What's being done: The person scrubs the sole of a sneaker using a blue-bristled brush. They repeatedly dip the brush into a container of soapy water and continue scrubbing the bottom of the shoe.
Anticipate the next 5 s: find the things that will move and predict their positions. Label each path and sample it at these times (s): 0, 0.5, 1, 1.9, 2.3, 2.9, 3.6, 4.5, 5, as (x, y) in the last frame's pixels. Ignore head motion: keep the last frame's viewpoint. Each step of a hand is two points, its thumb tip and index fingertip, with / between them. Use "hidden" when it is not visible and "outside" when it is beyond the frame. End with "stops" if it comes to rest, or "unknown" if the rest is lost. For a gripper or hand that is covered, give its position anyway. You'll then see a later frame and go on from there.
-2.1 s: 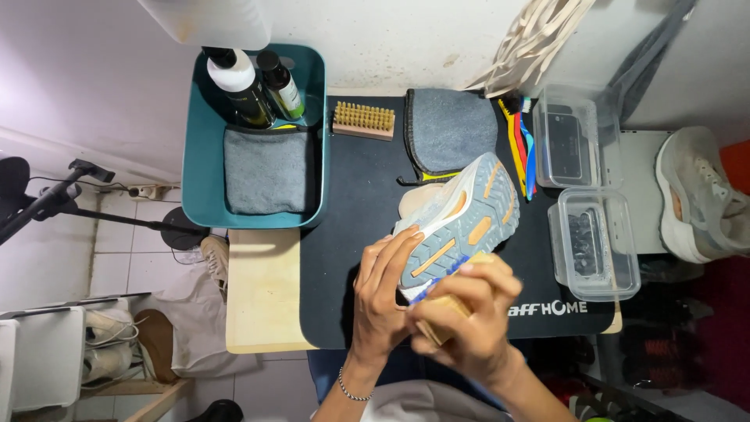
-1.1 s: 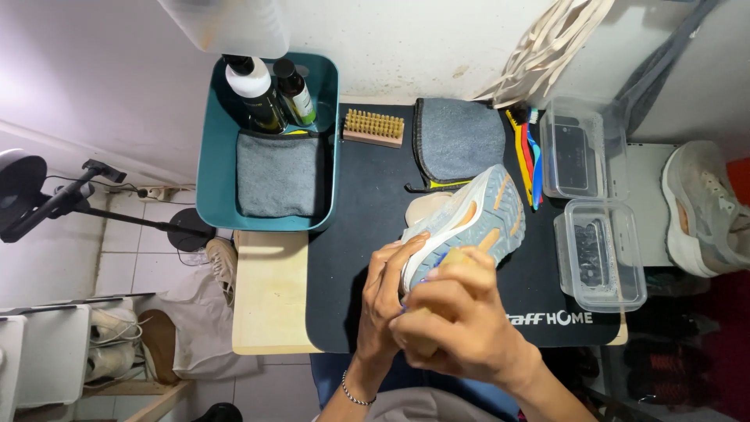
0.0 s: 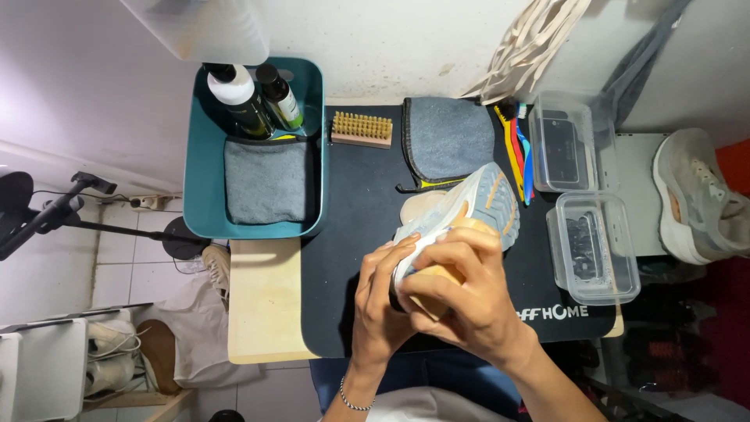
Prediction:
sneaker with gray and orange sole: (457, 225) (449, 233) (448, 231) (450, 231) (453, 233) (443, 239) (439, 250) (420, 254) (424, 254)
blue-bristled wooden brush: (443, 270) (471, 264) (495, 268) (471, 273) (508, 260) (452, 249) (482, 210) (489, 226) (476, 294)
left hand: (439, 284)/(409, 246) (441, 290)/(404, 241) (444, 288)/(398, 232) (435, 285)/(399, 235) (443, 293)/(404, 239) (447, 300)/(411, 258) (431, 306)/(395, 259) (411, 320)/(376, 285) (395, 320)/(373, 269)
right hand: (410, 285)/(406, 288) (441, 288)/(453, 267) (467, 290)/(475, 280) (437, 290)/(442, 280) (478, 270)/(486, 262) (418, 275)/(425, 269) (462, 204)/(466, 197) (470, 224)/(473, 222) (462, 318)/(463, 310)

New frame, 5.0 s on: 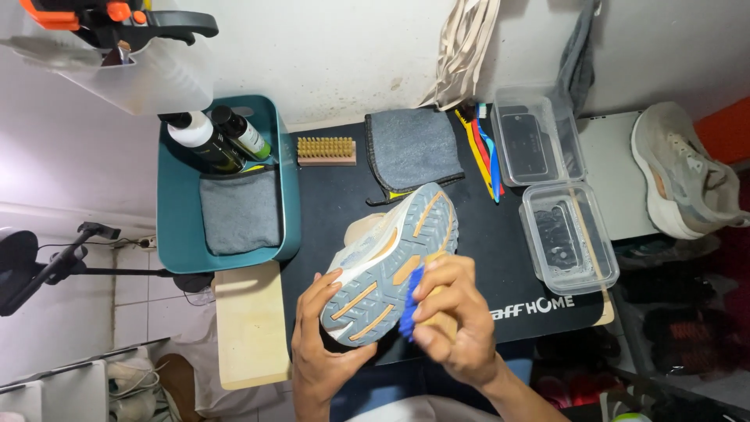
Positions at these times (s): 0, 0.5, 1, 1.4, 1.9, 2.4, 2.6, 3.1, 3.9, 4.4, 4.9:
sneaker with gray and orange sole: (389, 265) (368, 277) (370, 275) (369, 304) (363, 297) (370, 291) (373, 297) (370, 292) (368, 291) (371, 289) (375, 287)
blue-bristled wooden brush: (429, 300) (489, 268) (494, 272) (505, 273) (467, 288) (563, 292) (606, 277) (583, 233) (591, 236) (608, 229) (614, 245)
left hand: (370, 333)/(336, 286) (355, 340)/(345, 281) (368, 319)/(371, 263) (344, 348)/(358, 281) (356, 338)/(376, 276) (375, 336)/(383, 264) (381, 325)/(398, 263) (408, 331)/(402, 251) (404, 331)/(400, 253) (405, 329)/(401, 254) (418, 329)/(412, 248)
right hand: (416, 325)/(419, 317) (522, 259)/(495, 259) (528, 265)/(504, 265) (541, 272)/(516, 269) (459, 295)/(455, 282) (637, 275)/(560, 270) (629, 288)/(592, 248) (565, 232)/(603, 223) (574, 236)/(607, 222) (591, 230)/(633, 215) (605, 245)/(660, 212)

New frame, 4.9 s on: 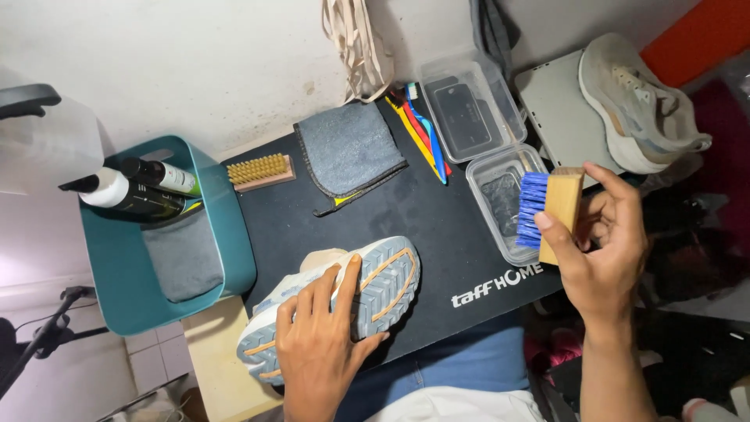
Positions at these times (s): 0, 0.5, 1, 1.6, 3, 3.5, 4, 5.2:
sneaker with gray and orange sole: (329, 307) (330, 301) (322, 300) (321, 300) (319, 300) stops
blue-bristled wooden brush: (552, 213) (426, 245) (397, 221) (389, 207) (396, 223) (399, 215) (410, 250) (394, 253)
left hand: (387, 336)/(354, 261) (375, 321)/(352, 250) (371, 318)/(342, 245) (373, 321)/(341, 248) (373, 319)/(336, 248) stops
right hand: (542, 216)/(590, 169) (417, 248)/(417, 207) (391, 220)/(384, 182) (380, 204)/(377, 176) (386, 215)/(387, 190) (390, 209)/(396, 181) (400, 243)/(403, 213) (384, 247)/(385, 221)

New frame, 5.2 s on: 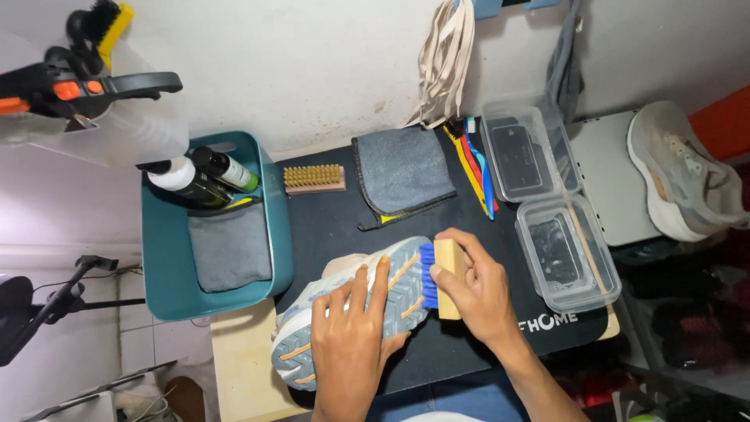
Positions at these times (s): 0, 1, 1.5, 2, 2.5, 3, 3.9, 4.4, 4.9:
blue-bristled wooden brush: (442, 278) (564, 253) (574, 247) (566, 251) (611, 249) (592, 255) (440, 236) (439, 234) (440, 263)
right hand: (434, 271)/(436, 245) (551, 258)/(568, 214) (559, 249)/(584, 206) (551, 256)/(571, 212) (592, 249)/(649, 198) (574, 255)/(622, 217) (432, 232)/(446, 200) (433, 230)/(440, 197) (430, 256)/(435, 223)

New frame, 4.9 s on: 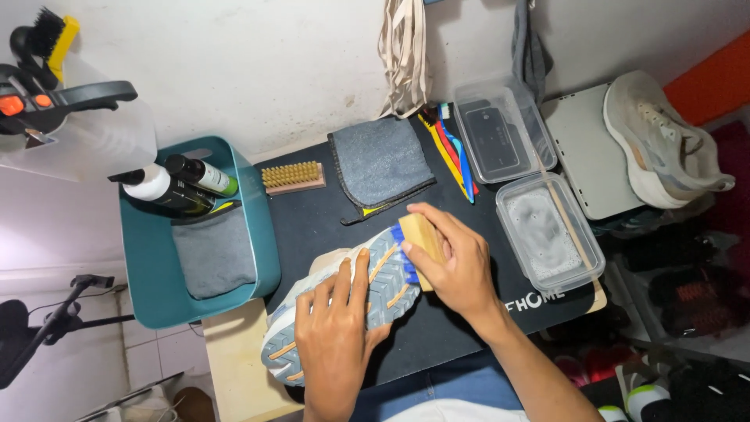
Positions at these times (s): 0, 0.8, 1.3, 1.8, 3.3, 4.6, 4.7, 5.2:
blue-bristled wooden brush: (418, 251) (418, 216) (423, 221) (414, 258) (392, 229) (412, 230) (419, 257) (409, 256)
right hand: (407, 244)/(410, 212) (410, 210)/(410, 183) (417, 213)/(417, 185) (405, 247)/(408, 217) (382, 223)/(378, 193) (405, 223)/(400, 190) (413, 251)/(407, 218) (401, 253)/(393, 218)

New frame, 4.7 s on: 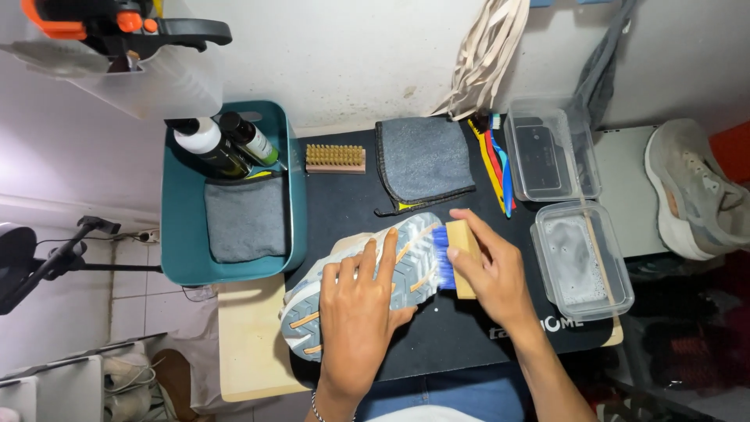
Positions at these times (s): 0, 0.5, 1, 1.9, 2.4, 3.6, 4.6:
blue-bristled wooden brush: (456, 258) (451, 254) (451, 244) (458, 297) (467, 275) (474, 254) (439, 242)
left hand: (411, 313)/(391, 234) (408, 333)/(405, 246) (405, 333)/(409, 247) (412, 333)/(407, 246) (415, 333)/(406, 246) (416, 332)/(407, 246) (415, 324)/(403, 241)
right hand: (452, 251)/(449, 217) (443, 250)/(439, 214) (442, 236)/(440, 202) (448, 293)/(450, 258) (460, 266)/(467, 236) (472, 242)/(473, 227) (430, 234)/(431, 214)

